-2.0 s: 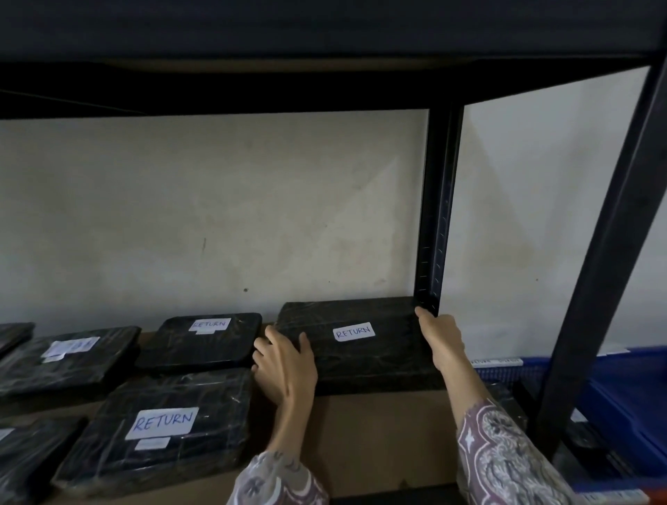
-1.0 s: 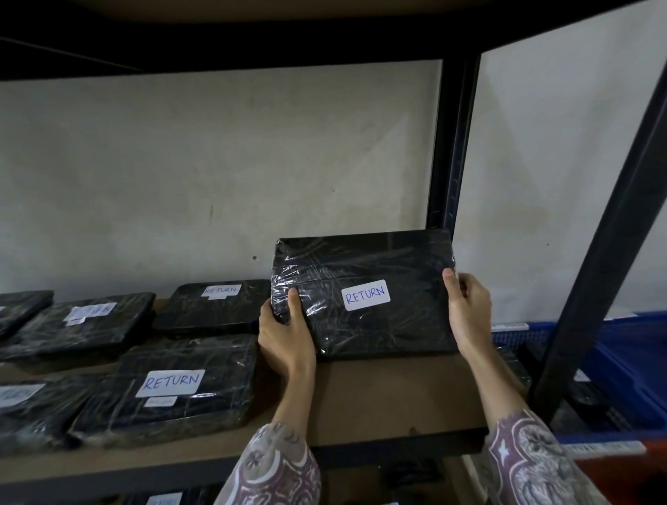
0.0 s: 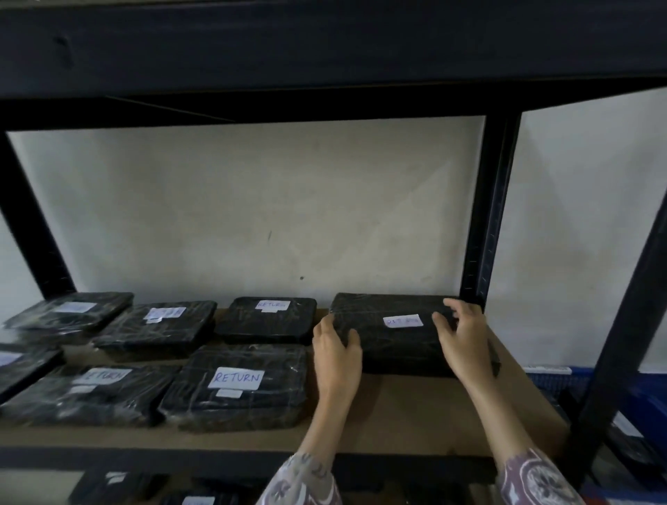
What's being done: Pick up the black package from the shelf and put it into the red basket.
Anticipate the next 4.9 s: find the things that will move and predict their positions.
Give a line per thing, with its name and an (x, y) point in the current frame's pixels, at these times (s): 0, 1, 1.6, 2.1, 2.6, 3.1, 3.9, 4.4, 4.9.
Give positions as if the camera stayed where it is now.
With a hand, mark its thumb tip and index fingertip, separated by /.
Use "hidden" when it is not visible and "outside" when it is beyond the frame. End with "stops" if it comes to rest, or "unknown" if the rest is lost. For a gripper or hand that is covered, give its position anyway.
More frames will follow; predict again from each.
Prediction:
black package with RETURN label: (238, 385) (258, 378) (261, 386) outside outside outside outside stops
left hand: (350, 327)/(334, 311) (220, 415)/(186, 374) (212, 428)/(198, 389) outside outside outside outside outside (240, 336)/(236, 329)
right hand: (437, 314)/(443, 302) (299, 390)/(316, 362) (306, 387)/(307, 367) outside outside outside outside outside (309, 345)/(323, 327)

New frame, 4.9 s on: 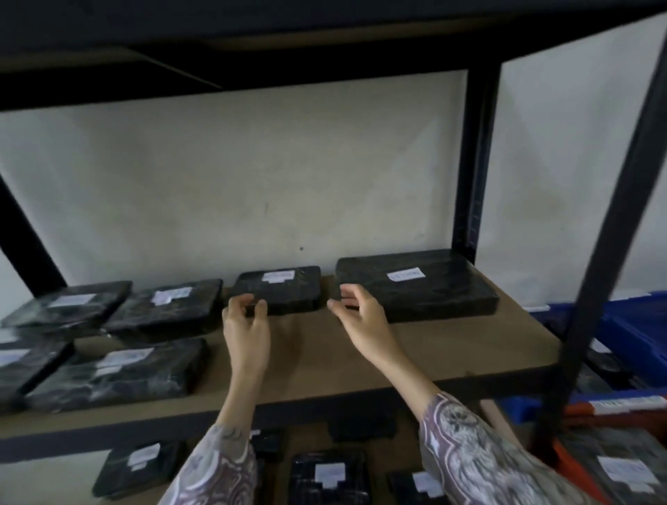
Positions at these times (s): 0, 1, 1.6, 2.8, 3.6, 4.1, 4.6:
black package with RETURN label: (277, 288) (280, 286) (313, 271) outside outside outside outside
left hand: (258, 301)/(252, 296) (251, 313)/(226, 294) (266, 294)/(253, 277) outside/(615, 482) outside/(593, 475) outside/(594, 472) (607, 503)/(572, 462)
right hand: (328, 299)/(337, 284) (311, 299)/(321, 272) (348, 275)/(358, 254) outside outside outside outside

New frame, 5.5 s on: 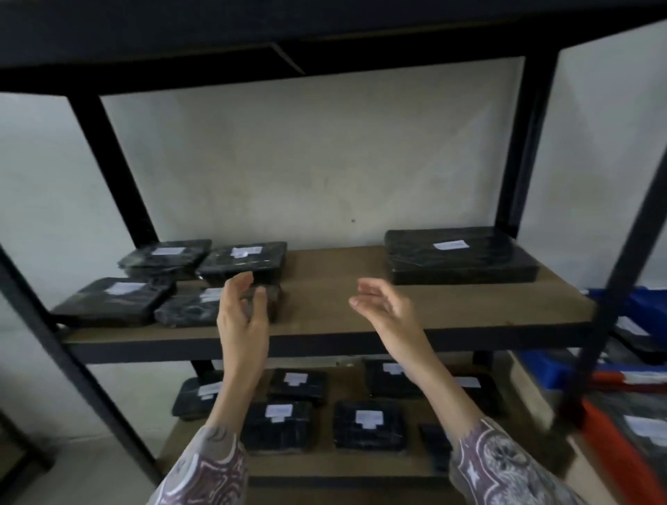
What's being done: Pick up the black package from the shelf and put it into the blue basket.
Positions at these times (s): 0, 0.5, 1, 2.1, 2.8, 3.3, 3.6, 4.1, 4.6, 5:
long narrow black package: (214, 305) (219, 303) (240, 292) (373, 330) outside outside outside outside outside outside
left hand: (258, 286)/(252, 272) (179, 308)/(159, 305) (208, 312)/(181, 300) (285, 358)/(290, 330) outside outside outside outside outside outside
right hand: (348, 297)/(350, 280) (255, 293)/(264, 311) (274, 297)/(296, 273) (433, 331)/(427, 324) outside outside outside outside outside outside

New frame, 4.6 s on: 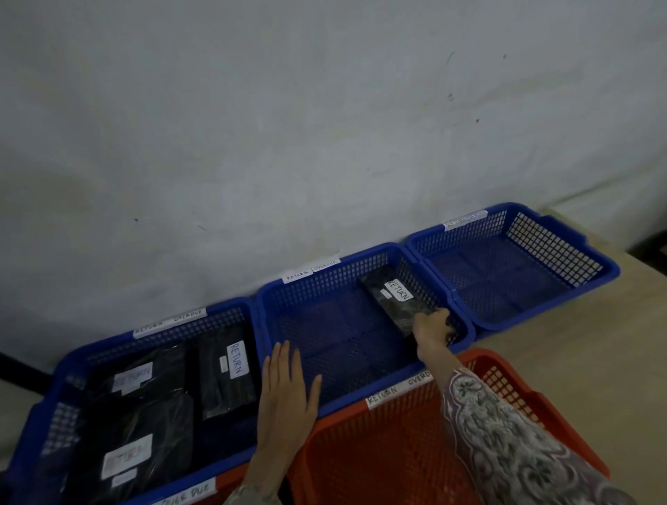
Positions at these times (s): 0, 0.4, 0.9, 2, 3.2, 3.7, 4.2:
right hand: (419, 318)/(435, 309) (386, 326)/(422, 315) (393, 328)/(424, 310) unknown

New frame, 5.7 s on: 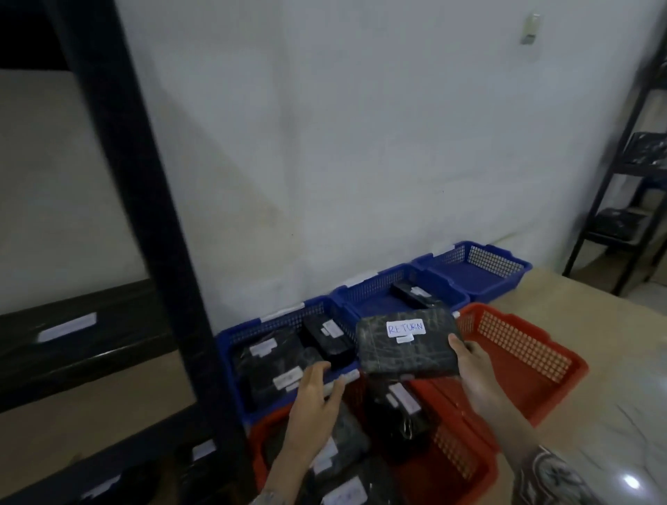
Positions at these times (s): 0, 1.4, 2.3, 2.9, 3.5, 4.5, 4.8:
black package with RETURN label: (409, 343) (372, 300) stops
left hand: (343, 371)/(333, 358) (373, 311)/(352, 298) (321, 392)/(304, 370) outside unknown
right hand: (449, 333)/(445, 342) (383, 301)/(389, 302) (341, 357)/(337, 338) outside outside outside outside

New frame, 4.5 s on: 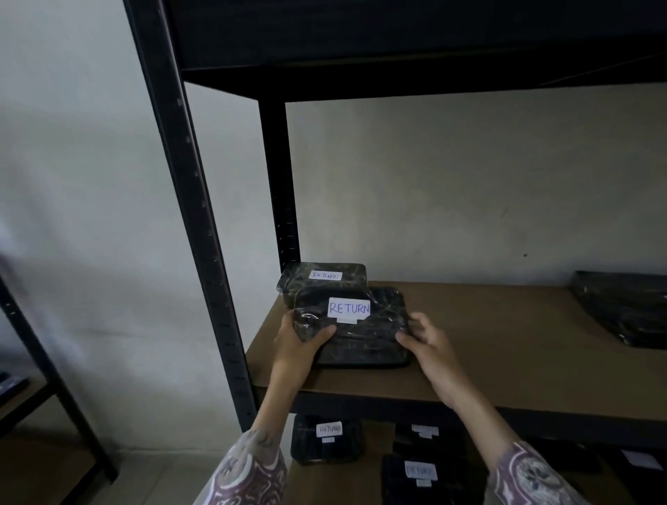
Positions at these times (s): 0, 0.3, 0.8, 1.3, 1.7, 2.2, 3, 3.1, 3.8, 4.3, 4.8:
black package with RETURN label: (351, 326) (355, 324) (370, 326) outside outside outside outside outside outside outside outside
left hand: (334, 326)/(309, 307) (336, 332)/(314, 313) (331, 316)/(318, 308) (526, 451)/(486, 395) outside outside outside outside outside outside outside
right hand: (394, 333)/(393, 317) (396, 333)/(400, 311) (416, 316)/(410, 309) outside outside outside outside outside outside outside outside

